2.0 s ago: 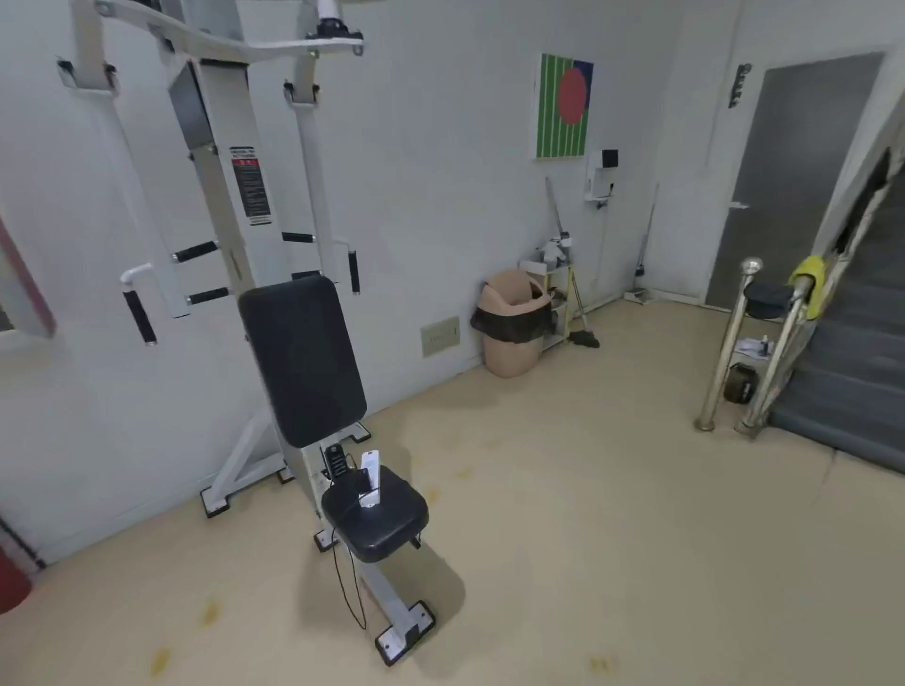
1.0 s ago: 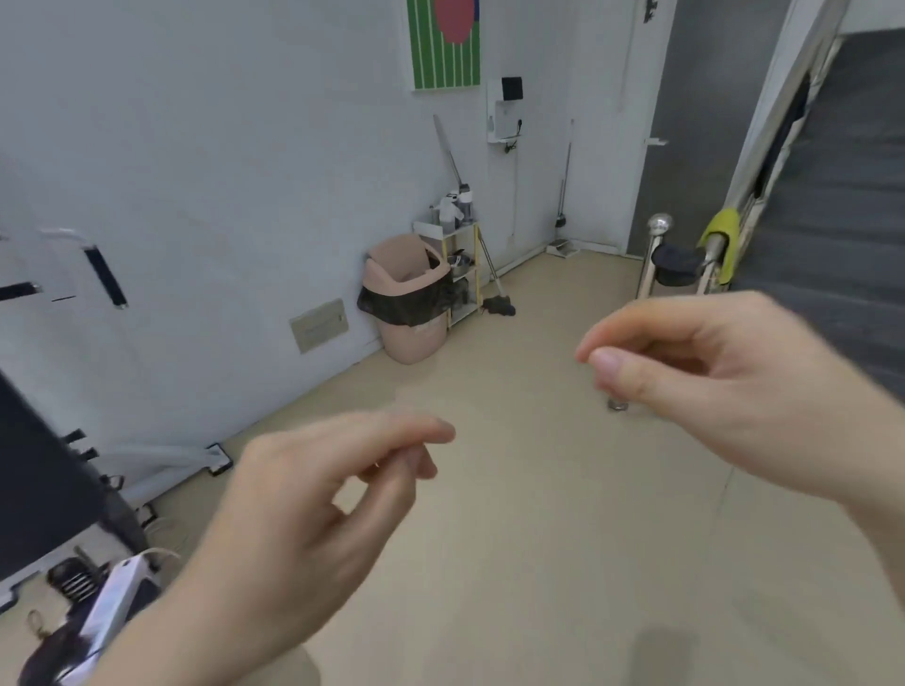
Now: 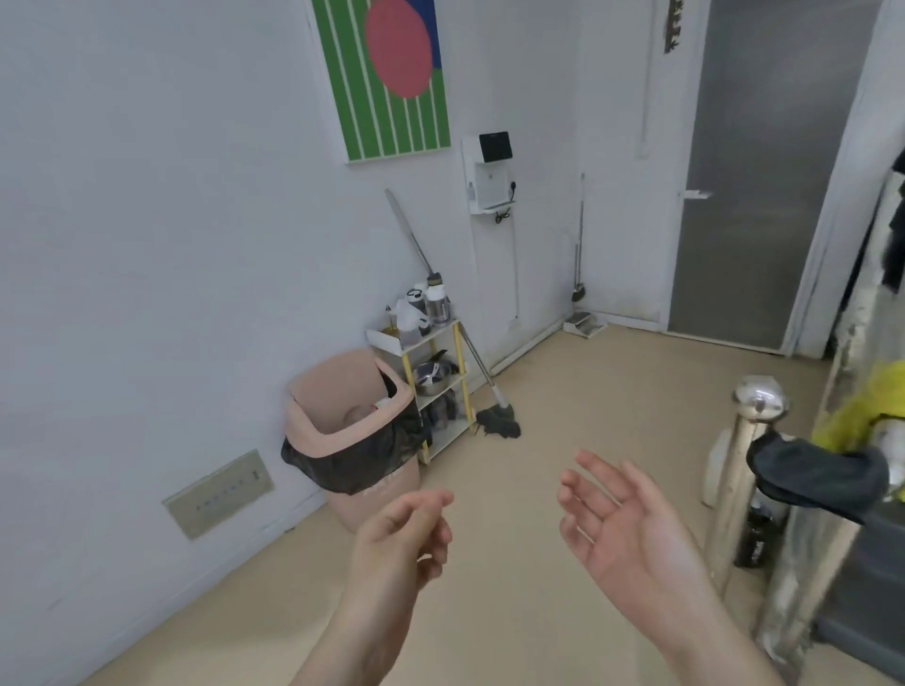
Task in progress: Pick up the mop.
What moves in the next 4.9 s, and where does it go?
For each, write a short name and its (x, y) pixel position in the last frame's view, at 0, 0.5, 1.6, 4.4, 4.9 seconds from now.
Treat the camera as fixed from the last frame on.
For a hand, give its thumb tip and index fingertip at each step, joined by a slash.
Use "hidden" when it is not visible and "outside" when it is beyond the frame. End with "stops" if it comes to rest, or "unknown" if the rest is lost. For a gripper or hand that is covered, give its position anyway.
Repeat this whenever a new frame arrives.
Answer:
grey string mop with metal pole: (458, 324) (458, 324) (458, 324) (359, 464) (211, 561)
left hand: (438, 505)/(457, 511) (444, 285)/(454, 280) (417, 234)/(416, 235) (390, 382)/(403, 377) unknown
right hand: (610, 457)/(568, 452) (491, 296)/(487, 282) (430, 226)/(427, 232) (355, 289)/(365, 297) (307, 419)/(309, 427)

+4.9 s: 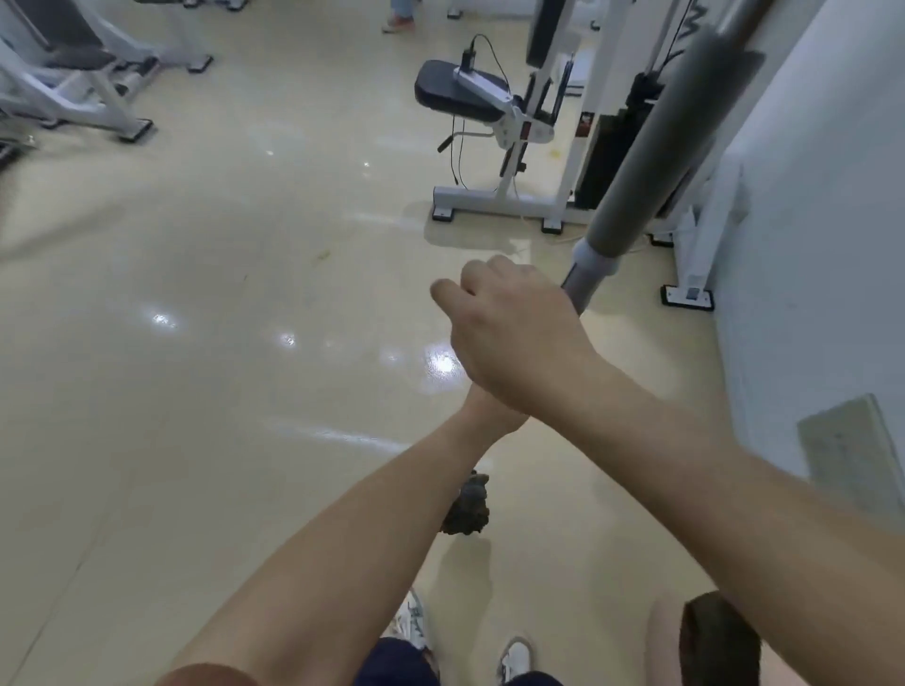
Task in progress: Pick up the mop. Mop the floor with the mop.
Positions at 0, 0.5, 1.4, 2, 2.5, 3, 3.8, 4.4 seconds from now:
grey string mop with metal pole: (570, 297) (383, 230) (342, 116) (361, 68) (401, 56) (413, 60) (421, 49) (481, 38)
right hand: (489, 311)/(464, 300) (364, 195)/(379, 183) (349, 104)/(340, 105) (352, 53)/(351, 63) (400, 41)/(401, 47) (420, 44)/(421, 51) (430, 27)/(430, 25) (481, 12)/(479, 18)

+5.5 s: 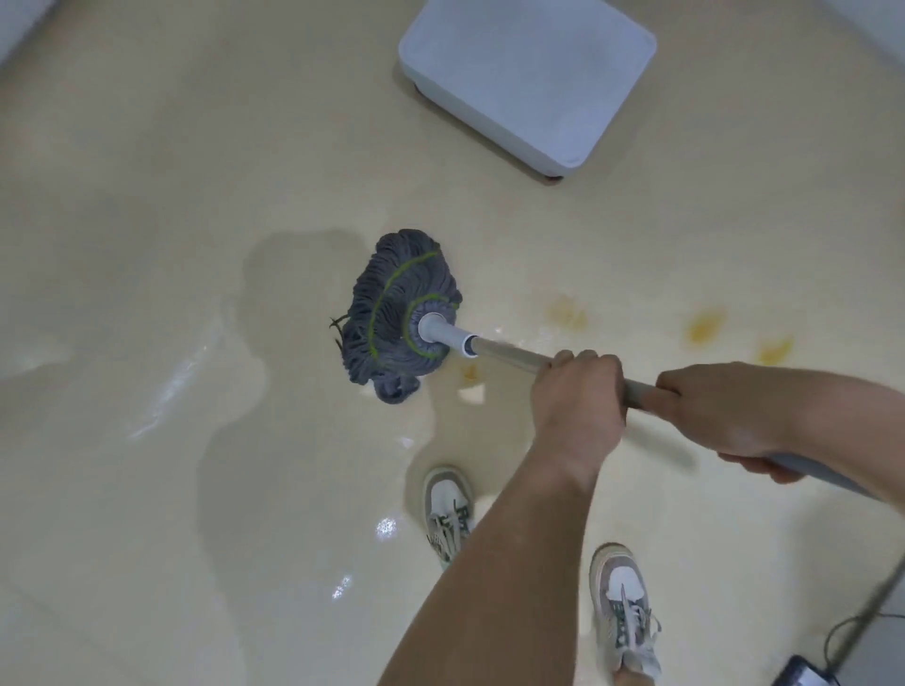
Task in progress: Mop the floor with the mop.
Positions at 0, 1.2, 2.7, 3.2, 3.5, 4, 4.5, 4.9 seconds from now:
grey string mop with metal pole: (631, 395) outside outside outside outside outside outside outside
right hand: (624, 377)/(683, 431) outside outside outside outside outside outside outside

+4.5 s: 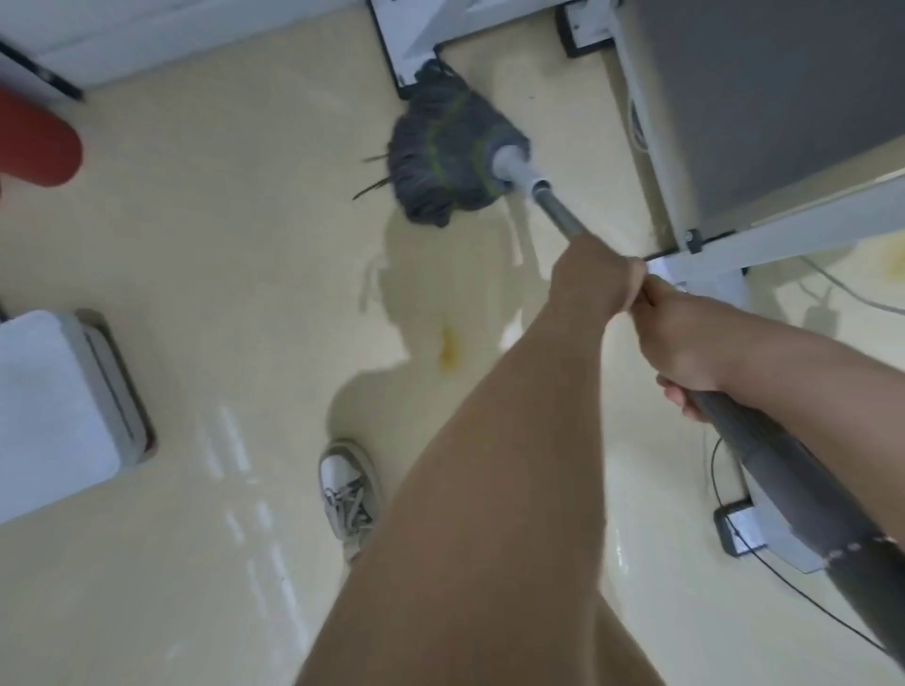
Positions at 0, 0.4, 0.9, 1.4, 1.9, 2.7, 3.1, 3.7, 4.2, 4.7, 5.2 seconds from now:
grey string mop with metal pole: (577, 233) (567, 285) (522, 462) (750, 468) (550, 648) outside outside outside outside outside outside
left hand: (629, 261)/(614, 270) (614, 322)/(571, 283) (490, 432)/(489, 444) unknown
right hand: (645, 312)/(620, 301) (627, 381)/(623, 404) (577, 493)/(539, 445) (885, 532)/(863, 492) outside outside outside outside outside outside outside

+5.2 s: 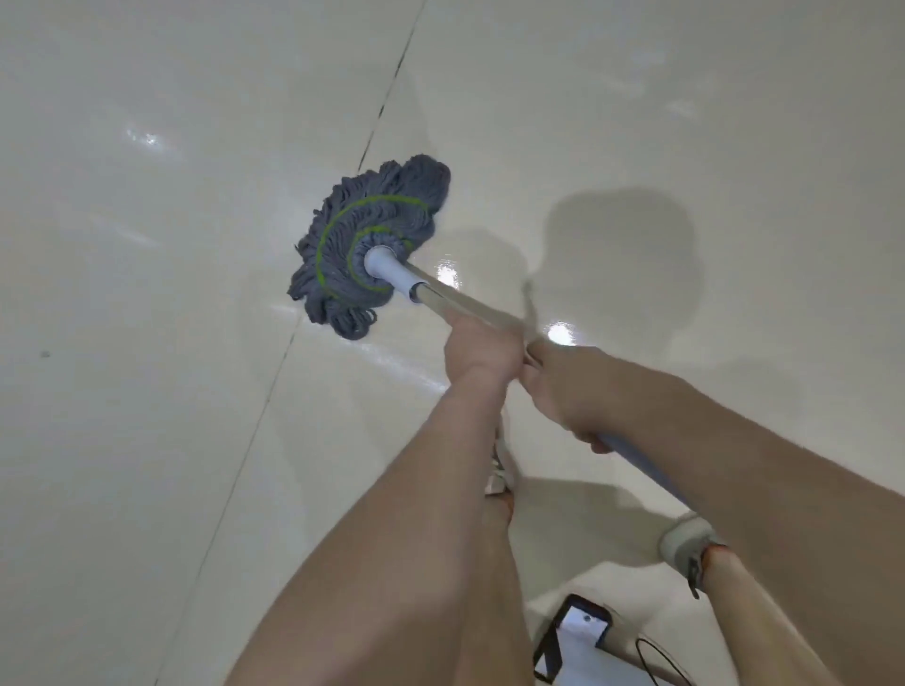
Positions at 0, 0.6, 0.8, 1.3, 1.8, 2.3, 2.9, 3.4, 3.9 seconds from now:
grey string mop with metal pole: (526, 354) (645, 461) (761, 537) (685, 484) outside (661, 539) (345, 457) (669, 615) (717, 635)
left hand: (508, 327)/(480, 328) (689, 479)/(643, 458) (808, 562)/(750, 540) (704, 507)/(692, 523) outside (697, 583)/(642, 528) (378, 468)/(374, 481) (708, 668)/(651, 603) (740, 671)/(694, 611)
right hand: (530, 368)/(533, 384) (715, 534)/(707, 577) (864, 646)/outside (729, 587)/(707, 567) outside (723, 684)/(707, 652) (379, 538)/(384, 506) outside outside

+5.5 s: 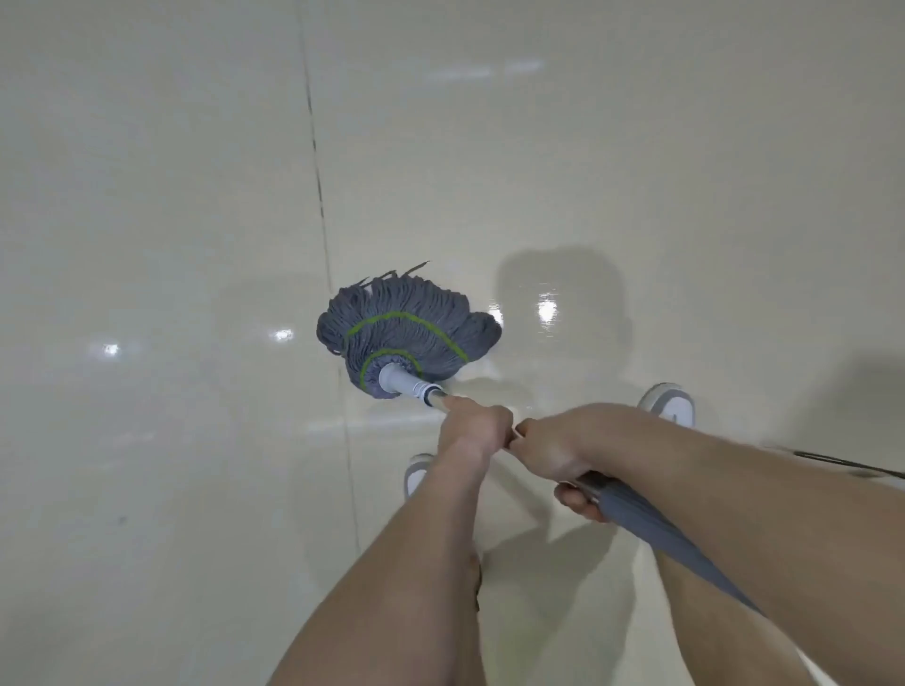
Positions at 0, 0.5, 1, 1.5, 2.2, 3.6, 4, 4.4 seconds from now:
grey string mop with metal pole: (450, 405) (270, 517) (530, 421) (576, 421) (118, 651) (398, 662) outside outside
left hand: (493, 422)/(458, 412) (299, 516)/(282, 514) (577, 400)/(519, 415) unknown
right hand: (520, 443)/(524, 458) (317, 550)/(309, 528) (644, 420)/(621, 413) (693, 443)/(682, 434) (141, 680)/(158, 654) outside outside outside

